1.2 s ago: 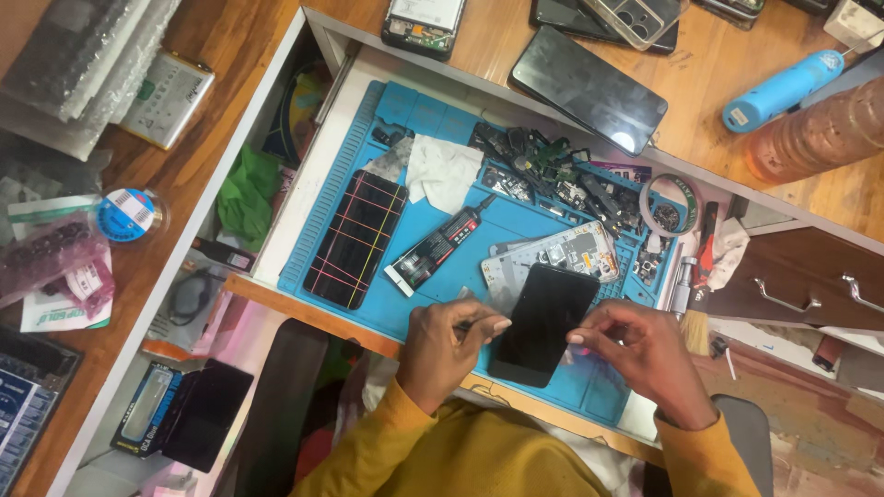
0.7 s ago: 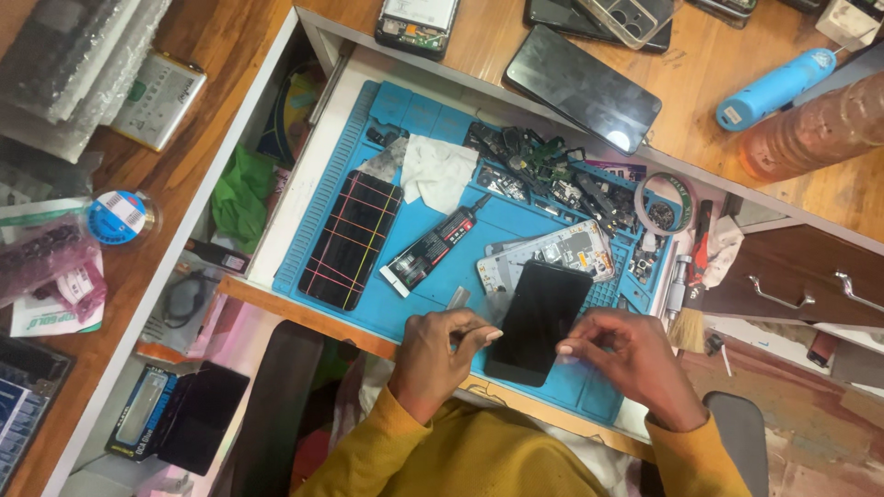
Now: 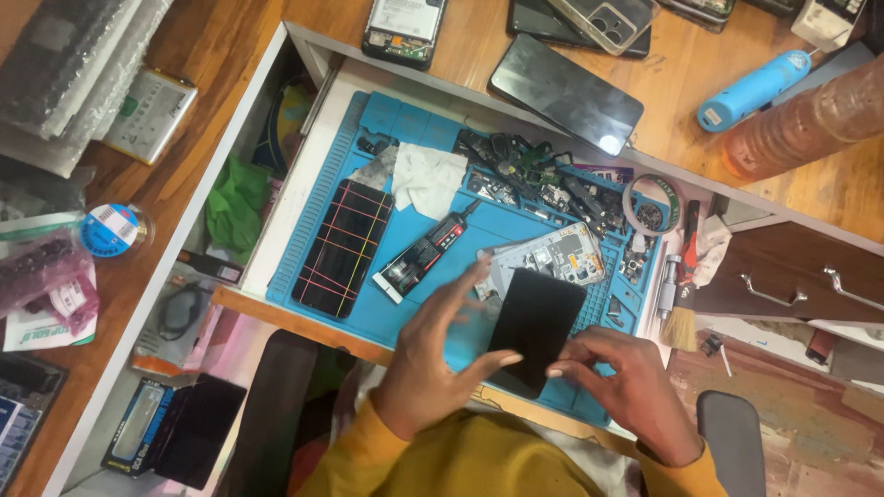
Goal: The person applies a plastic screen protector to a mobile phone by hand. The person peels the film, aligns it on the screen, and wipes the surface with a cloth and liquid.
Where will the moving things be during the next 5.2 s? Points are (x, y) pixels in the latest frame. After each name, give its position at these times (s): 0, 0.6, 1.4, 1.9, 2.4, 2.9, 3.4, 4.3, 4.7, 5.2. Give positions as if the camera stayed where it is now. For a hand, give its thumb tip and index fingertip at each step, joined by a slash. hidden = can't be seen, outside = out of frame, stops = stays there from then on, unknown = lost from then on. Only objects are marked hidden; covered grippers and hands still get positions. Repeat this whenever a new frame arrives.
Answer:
black touchscreen smartphone with working display: (535, 331) (515, 330) (502, 338) (499, 339) (499, 336) (504, 328) (510, 310) stops
left hand: (515, 364)/(483, 269) (549, 324)/(519, 276) (524, 323)/(495, 281) (518, 322)/(489, 280) (522, 320)/(491, 276) (517, 275)/(507, 266) (489, 228)/(516, 251) (478, 225)/(516, 251) stops
right hand: (555, 370)/(562, 359) (543, 376)/(553, 360) (581, 328)/(560, 317) (535, 346)/(527, 340) (530, 345)/(526, 335) (545, 326)/(534, 320) (521, 350)/(554, 260) (527, 331)/(568, 261) (497, 343)/(534, 264) (513, 356)/(544, 277)

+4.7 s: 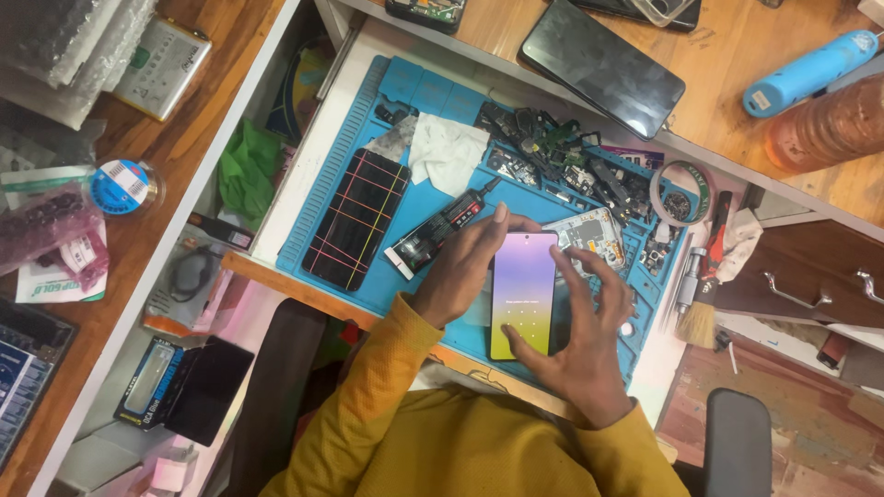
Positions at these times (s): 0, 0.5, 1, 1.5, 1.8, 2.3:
left hand: (499, 209)/(535, 234) (501, 211)/(538, 236) (501, 210)/(537, 236) (504, 214)/(536, 238) (509, 220)/(538, 238) (525, 289)/(526, 226)
right hand: (509, 330)/(555, 253) (524, 346)/(564, 267) (526, 349)/(564, 266) (540, 350)/(575, 273) (553, 328)/(590, 268) (570, 326)/(568, 308)

